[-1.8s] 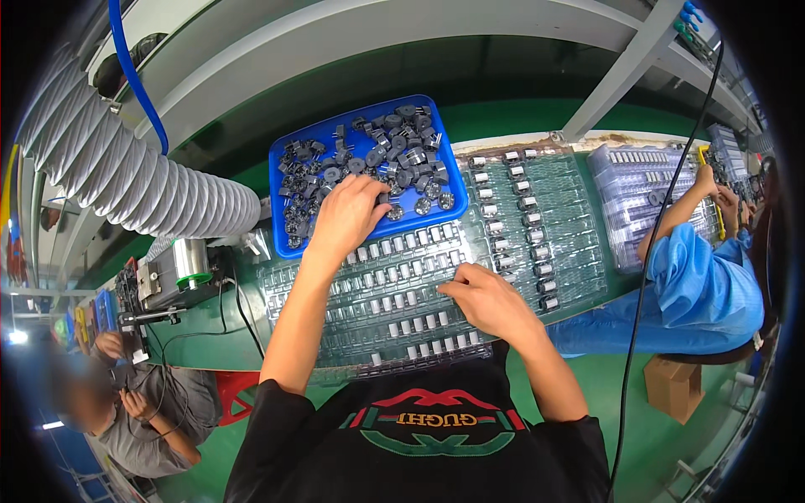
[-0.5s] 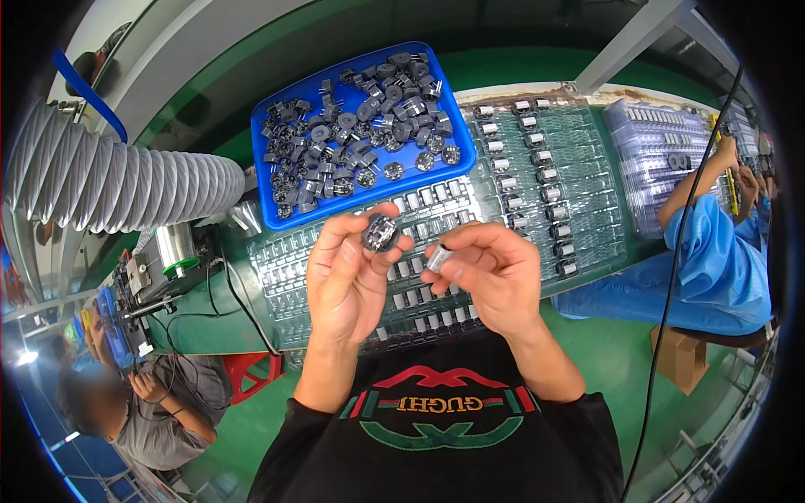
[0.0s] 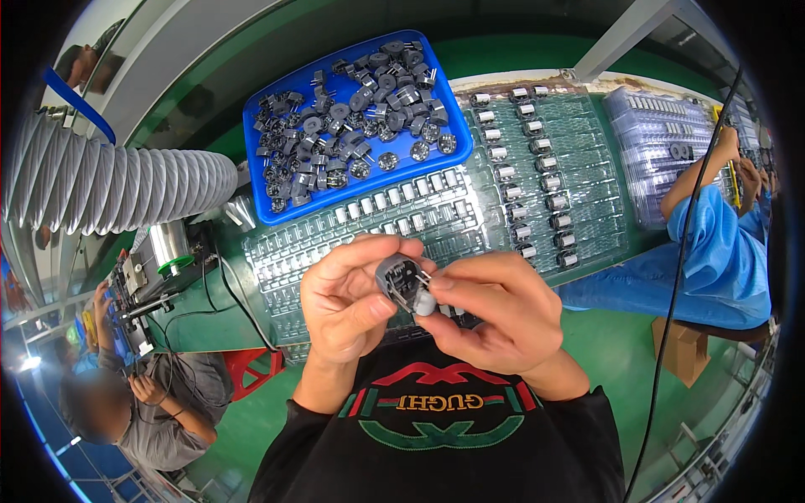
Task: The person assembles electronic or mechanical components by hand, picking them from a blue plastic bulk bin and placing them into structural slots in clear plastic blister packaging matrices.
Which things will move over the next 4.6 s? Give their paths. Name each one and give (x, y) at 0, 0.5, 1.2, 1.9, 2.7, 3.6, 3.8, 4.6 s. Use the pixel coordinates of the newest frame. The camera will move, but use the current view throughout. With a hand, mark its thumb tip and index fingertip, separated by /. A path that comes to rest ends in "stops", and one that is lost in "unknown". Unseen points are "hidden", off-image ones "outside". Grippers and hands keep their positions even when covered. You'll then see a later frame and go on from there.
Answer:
gray round plastic housing with pins: (399, 277) (411, 303) (438, 275) (574, 109) (547, 104) stops
small silver motor: (424, 302) (427, 318) (455, 287) (583, 111) (558, 103) (552, 107) stops
left hand: (382, 313)/(386, 237) (398, 340)/(409, 263) (420, 296)/(424, 244) (456, 266)/(459, 244) (442, 265)/(447, 243) (361, 171)/(360, 148) (369, 170)/(367, 142) (356, 168)/(350, 140)
right hand: (427, 305)/(436, 272) (432, 322)/(436, 304) (444, 302)/(451, 264) (577, 109)/(568, 100) (559, 113)/(552, 105) (476, 220)/(472, 207) (473, 215)/(466, 204) (470, 216)/(461, 207)

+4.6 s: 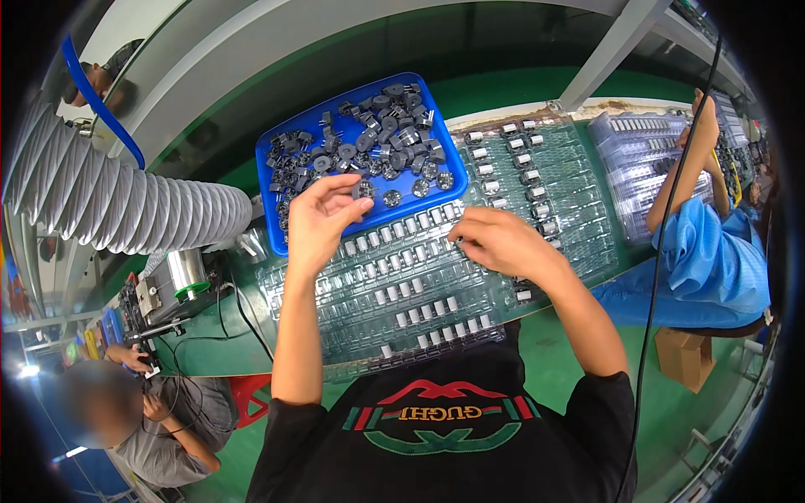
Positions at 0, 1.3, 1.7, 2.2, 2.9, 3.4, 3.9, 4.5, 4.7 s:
gray round plastic housing with pins: (362, 191) (404, 288) (426, 318) (434, 328) (433, 329) (438, 321) (440, 322) (442, 327) (440, 333)
small silver motor: (455, 239) (441, 313) (442, 333) (448, 337) (447, 338) (454, 330) (457, 330) (458, 334) (457, 339)
left hand: (363, 204)/(356, 178) (380, 321)/(384, 251) (409, 362)/(411, 290) (422, 369)/(423, 303) (423, 367)/(424, 302) (437, 353)/(435, 299) (435, 350)/(435, 302) (436, 359)/(436, 304) (435, 364)/(437, 311)
right hand: (467, 246)/(458, 238) (430, 331)/(447, 291) (429, 352)/(444, 322) (431, 357)/(452, 336) (440, 349)/(453, 330) (438, 347)/(452, 319) (440, 348)/(457, 316) (441, 350)/(460, 325) (440, 354)/(458, 329)

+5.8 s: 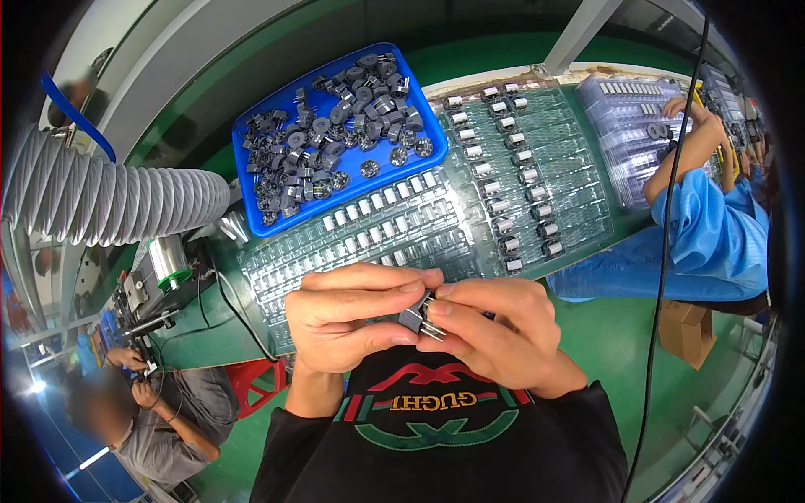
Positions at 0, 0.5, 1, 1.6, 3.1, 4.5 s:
gray round plastic housing with pins: (416, 313) (455, 224) (527, 120) (519, 120) stops
small silver motor: (431, 316) (466, 222) (535, 120) (528, 118) stops
gray round plastic housing with pins: hidden hidden hidden (336, 182) (328, 210) (332, 232)
small silver motor: hidden hidden hidden hidden (382, 236) (412, 220)
left hand: (415, 345)/(415, 285) (459, 291)/(446, 213) (416, 270)/(421, 233) (335, 235)/(332, 206) (324, 220)/(324, 199) (303, 250)/(311, 218)
right hand: (422, 327)/(433, 297) (467, 235)/(461, 205) (535, 123)/(533, 114) (537, 128)/(535, 113) (392, 241)/(384, 228) (417, 228)/(408, 205)

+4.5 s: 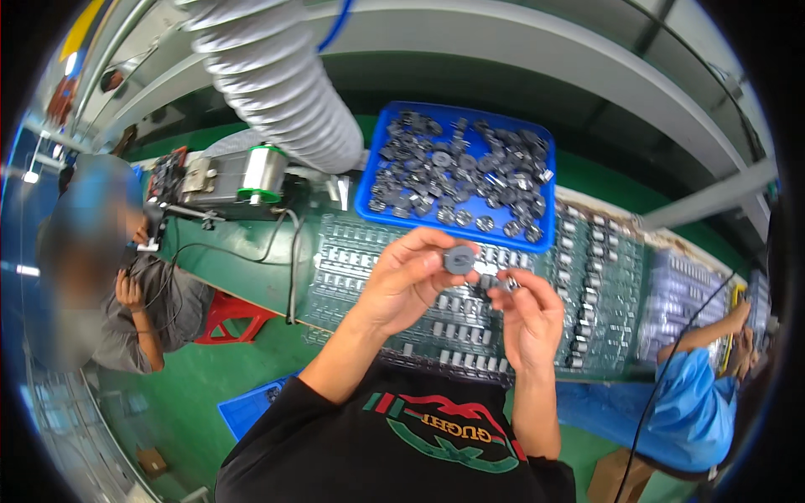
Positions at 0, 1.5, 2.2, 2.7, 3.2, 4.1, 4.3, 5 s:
gray round plastic housing with pins: (459, 259) (496, 335) (506, 343) (507, 343) (503, 303) (607, 269) stops
small silver motor: (509, 284) (523, 346) (525, 352) (526, 350) (522, 310) (613, 272) stops
left hand: (433, 259)/(453, 238) (469, 367)/(487, 314) (476, 376)/(494, 316) (480, 376)/(498, 325) (480, 320)/(491, 286) (437, 263)/(446, 251) (421, 252)/(430, 238) (455, 221)/(464, 204)
right hand: (511, 292)/(513, 272) (496, 354)/(519, 335) (494, 369)/(511, 348) (497, 370)/(515, 347) (497, 325)/(513, 303) (611, 273)/(614, 271) (604, 272)/(607, 269) (487, 291)/(491, 278)

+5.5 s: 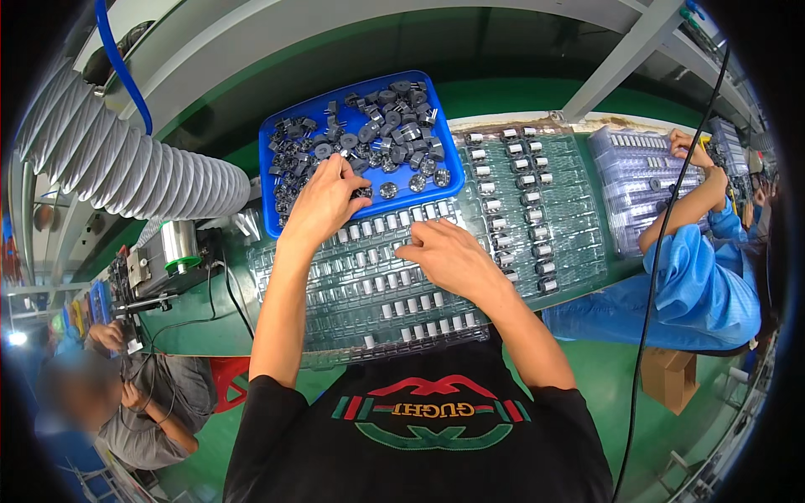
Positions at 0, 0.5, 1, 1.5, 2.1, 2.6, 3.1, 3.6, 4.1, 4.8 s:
gray round plastic housing with pins: (362, 192) (356, 201) (367, 243) (380, 276) (405, 311) (406, 321) (410, 327) (409, 325) (413, 321) (419, 330)
small silver motor: (399, 250) (409, 245) (444, 265) (423, 296) (417, 321) (421, 330) (428, 336) (429, 330) (432, 324) (435, 344)
left hand: (365, 205)/(364, 185) (365, 216)/(362, 185) (345, 250)/(355, 212) (355, 300)/(369, 249) (387, 334)/(402, 281) (388, 344)/(402, 289) (382, 354)/(401, 296) (384, 357)/(400, 299) (398, 349)/(408, 295) (393, 360)/(411, 301)
right hand: (421, 255)/(405, 252) (422, 256)/(415, 248) (445, 270)/(435, 246) (419, 310)/(433, 272) (414, 334)/(429, 307) (421, 334)/(432, 313) (420, 345)/(433, 323) (426, 347)/(436, 323) (428, 344)/(435, 318) (437, 358)/(440, 334)

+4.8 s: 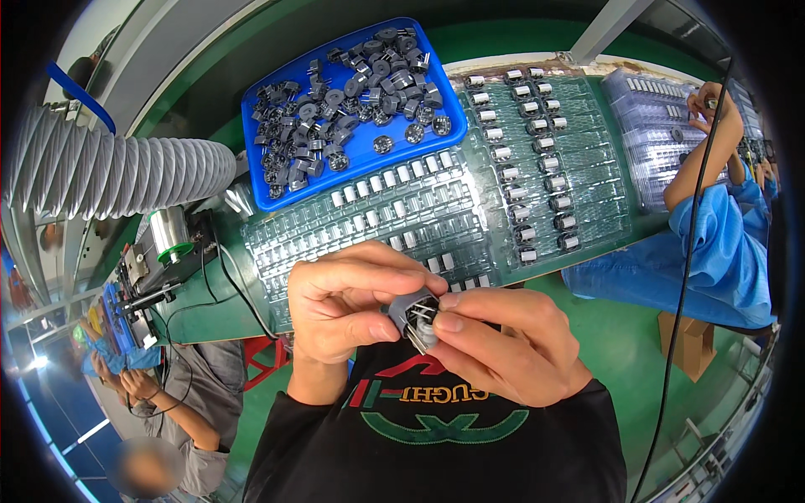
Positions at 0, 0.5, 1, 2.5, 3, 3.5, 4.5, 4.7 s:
gray round plastic housing with pins: (413, 312) (411, 315) (412, 320) (424, 273) (464, 214) (567, 139) (540, 149) (540, 149)
small silver motor: (428, 333) (429, 336) (429, 337) (437, 288) (480, 218) (575, 140) (549, 147) (549, 147)
left hand: (385, 346)/(403, 273) (383, 354)/(407, 281) (387, 358)/(408, 283) (408, 302)/(409, 237) (435, 256)/(427, 230) (346, 368)/(354, 380) (377, 333)/(376, 324) (383, 343)/(382, 337)
right hand: (441, 339)/(439, 314) (438, 342)/(442, 315) (442, 337)/(442, 312) (434, 304)/(435, 265) (474, 227)/(475, 210) (579, 146)/(580, 139) (487, 203)/(478, 187) (460, 241)/(450, 228)

